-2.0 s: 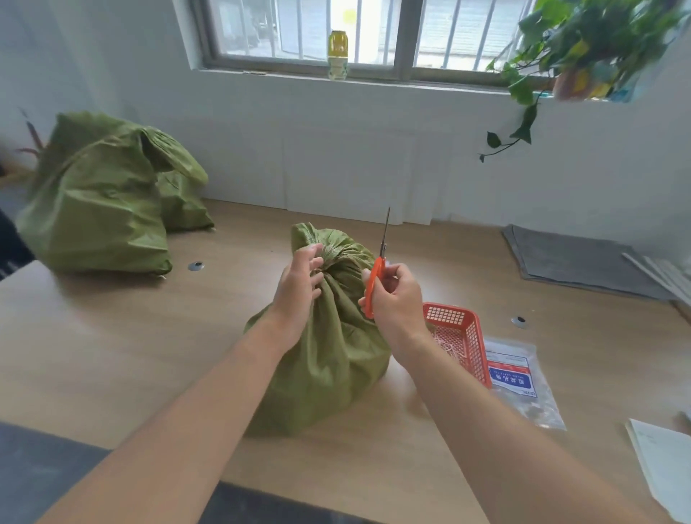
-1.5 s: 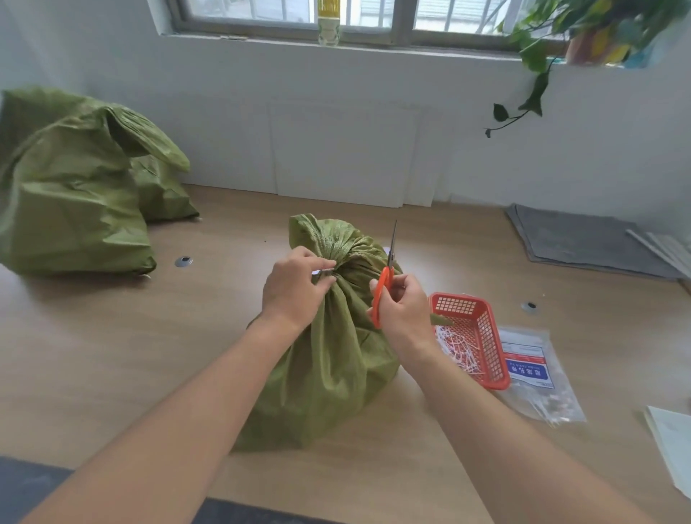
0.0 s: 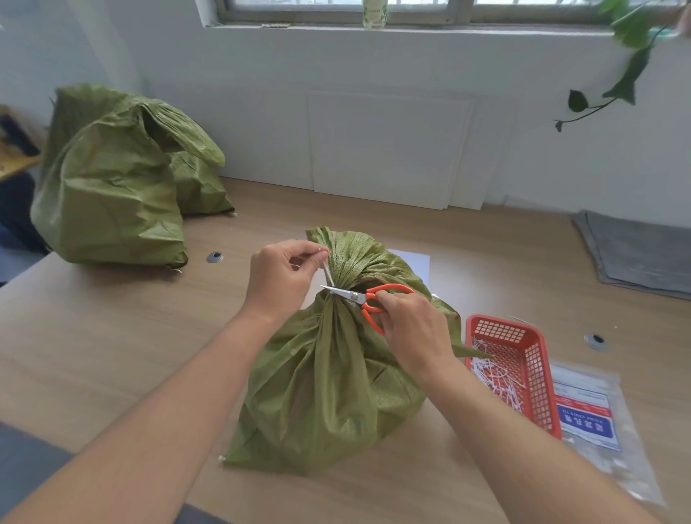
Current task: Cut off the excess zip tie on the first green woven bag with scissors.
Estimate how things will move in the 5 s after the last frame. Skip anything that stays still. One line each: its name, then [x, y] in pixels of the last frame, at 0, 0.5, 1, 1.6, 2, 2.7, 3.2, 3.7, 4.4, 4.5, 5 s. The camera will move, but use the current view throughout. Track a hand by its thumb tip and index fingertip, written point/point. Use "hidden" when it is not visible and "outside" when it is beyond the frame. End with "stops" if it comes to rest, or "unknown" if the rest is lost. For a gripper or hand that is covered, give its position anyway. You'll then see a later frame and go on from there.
orange-handled scissors: [367, 300] [448, 307] [582, 377] [608, 485] [586, 521] outside outside outside hidden hidden hidden
white zip tie tail: [327, 272] [397, 259] [506, 311] [513, 373] hidden hidden hidden hidden hidden hidden hidden
left hand: [323, 254]/[324, 249] [391, 251]/[389, 244] [506, 316]/[507, 313] [523, 376]/[513, 364] [521, 393]/[520, 385] [508, 410]/[518, 413] [537, 393]/[535, 400] [521, 302]/[511, 301] [364, 233]/[370, 239] [333, 245]/[341, 256] [314, 264]/[318, 287]
right hand: [375, 307]/[376, 307] [422, 304]/[426, 311] [536, 362]/[539, 369] [569, 481]/[577, 476] [554, 521]/[565, 516] outside [600, 457]/[568, 457] [610, 345]/[555, 352] [445, 271]/[421, 297] [420, 280]/[404, 295] [377, 283]/[377, 293]

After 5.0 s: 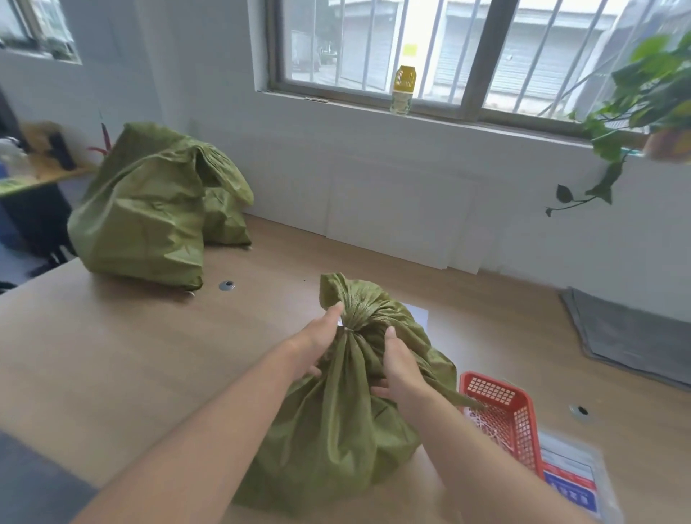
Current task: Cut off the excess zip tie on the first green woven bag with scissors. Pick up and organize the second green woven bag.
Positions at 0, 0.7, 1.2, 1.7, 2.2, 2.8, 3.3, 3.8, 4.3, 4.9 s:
green woven bag: [345, 400] [339, 350] [380, 285] [431, 262] [454, 264] [450, 263] [456, 269] stops
left hand: [340, 301]/[336, 323] [340, 228]/[354, 250] [398, 175]/[413, 195] [446, 164]/[460, 177] [456, 187]/[468, 200] [446, 186]/[450, 194] [422, 165]/[424, 173] [298, 153]/[315, 161] [124, 131]/[155, 142] outside/[3, 123]
right hand: [391, 325]/[387, 336] [376, 266]/[356, 272] [421, 211]/[402, 216] [472, 187]/[454, 191] [477, 207]/[465, 207] [474, 198]/[473, 201] [452, 176]/[448, 179] [330, 159]/[331, 165] [177, 136]/[184, 141] [43, 122]/[58, 135]

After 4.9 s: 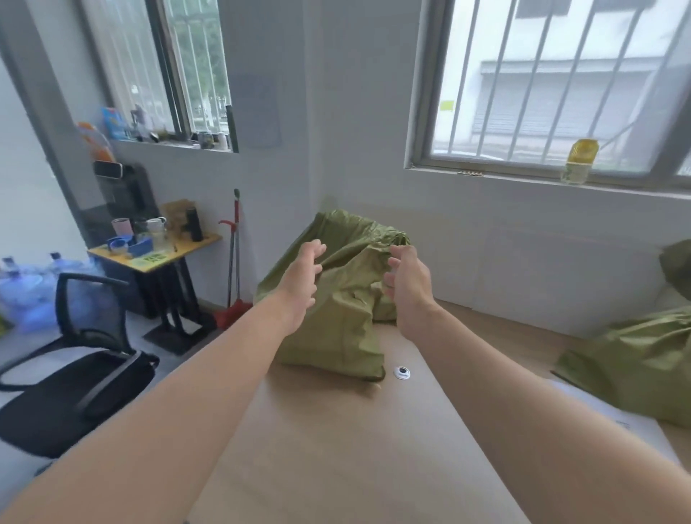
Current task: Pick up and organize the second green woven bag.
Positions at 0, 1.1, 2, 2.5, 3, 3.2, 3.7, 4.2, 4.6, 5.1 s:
green woven bag: [335, 297] [335, 297] [331, 302] [344, 289] [355, 305] [361, 330] [456, 396] [573, 431] [589, 432] [601, 386]
left hand: [316, 243]/[326, 245] [306, 213]/[313, 220] [329, 223]/[317, 235] [317, 193]/[310, 208] [329, 184]/[326, 202] [341, 202]/[345, 208] [454, 237]/[455, 245] [576, 297]/[585, 288] [604, 275]/[595, 292] [565, 263]/[565, 224]
right hand: [395, 249]/[384, 256] [368, 233]/[378, 248] [361, 228]/[371, 245] [382, 216]/[379, 212] [414, 224]/[413, 217] [437, 241]/[438, 232] [609, 302]/[605, 286] outside outside outside

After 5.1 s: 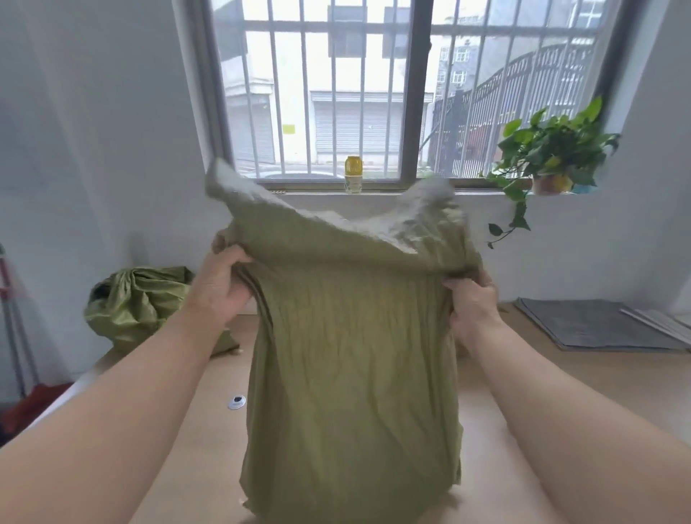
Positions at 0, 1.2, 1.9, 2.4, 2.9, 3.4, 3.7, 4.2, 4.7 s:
green woven bag: [351, 357] [359, 339] [357, 336] [363, 344] [362, 346] [363, 350] [362, 358] [362, 363] [365, 386]
left hand: [258, 268]/[246, 236] [268, 267]/[273, 272] [263, 258]/[275, 284] [318, 304]/[312, 292] [330, 288]/[328, 285] [324, 306]/[330, 288] [345, 305]/[340, 297] [344, 310]/[343, 293] [351, 318]/[357, 312]
right hand: [439, 285]/[447, 256] [473, 262]/[465, 267] [470, 267]/[458, 292] [418, 289]/[429, 299] [433, 287]/[432, 288] [421, 290]/[422, 289] [388, 314]/[408, 297] [393, 301]/[393, 301] [381, 308]/[381, 305]

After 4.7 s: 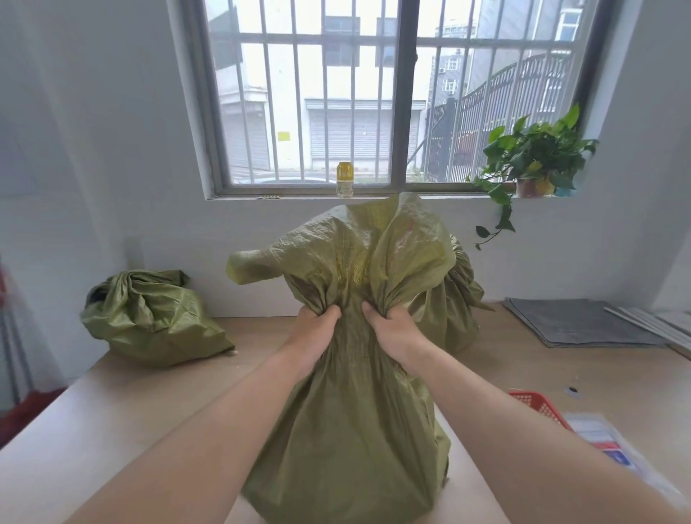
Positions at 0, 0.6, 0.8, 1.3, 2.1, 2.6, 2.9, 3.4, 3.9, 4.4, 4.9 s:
green woven bag: [351, 373] [353, 386] [354, 385] [358, 383] [355, 384] [353, 392] [370, 383] [374, 385] [367, 405] [375, 401] [405, 417]
left hand: [338, 310]/[344, 305] [349, 292]/[342, 292] [357, 289]/[349, 294] [349, 283]/[380, 298] [329, 285]/[362, 293] [372, 376]/[374, 329] [384, 334]/[374, 321] [391, 351]/[377, 335] [372, 364]/[368, 368] [369, 379]/[374, 377] [389, 375]/[400, 375]
right hand: [366, 300]/[366, 299] [357, 313]/[357, 303] [360, 315]/[355, 299] [355, 320]/[343, 331] [357, 317]/[347, 335] [345, 303]/[362, 294] [336, 300]/[349, 295] [347, 298]/[353, 310] [346, 316]/[360, 329] [363, 320]/[371, 338] [424, 314]/[424, 333]

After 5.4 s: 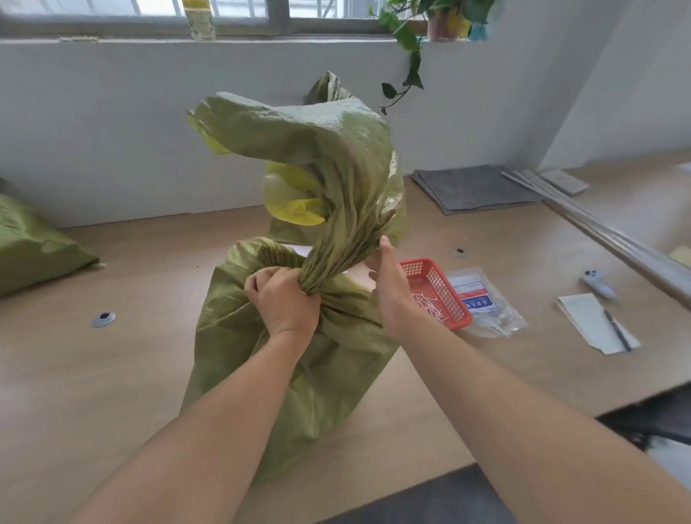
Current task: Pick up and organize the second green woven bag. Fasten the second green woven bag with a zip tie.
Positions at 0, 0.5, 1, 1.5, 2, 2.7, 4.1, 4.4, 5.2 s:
green woven bag: [292, 330] [322, 342] [392, 347] [412, 320] [452, 318] [467, 312] [465, 322] [452, 326] [456, 318]
white zip tie: hidden hidden hidden hidden hidden [514, 328] [527, 327] [538, 322] [454, 261]
left hand: [300, 294]/[311, 296] [385, 310]/[390, 311] [472, 309]/[469, 306] [486, 307]/[488, 302] [501, 291]/[489, 297] [513, 287]/[499, 295] [512, 282]/[498, 291] [502, 268]/[482, 280] [399, 261]/[422, 263]
right hand: [382, 239]/[365, 245] [472, 302]/[455, 300] [524, 323]/[507, 336] [521, 339]/[510, 332] [529, 339]/[520, 337] [522, 336]/[518, 328] [528, 332]/[525, 325] [515, 324]/[511, 321] [454, 267]/[457, 273]

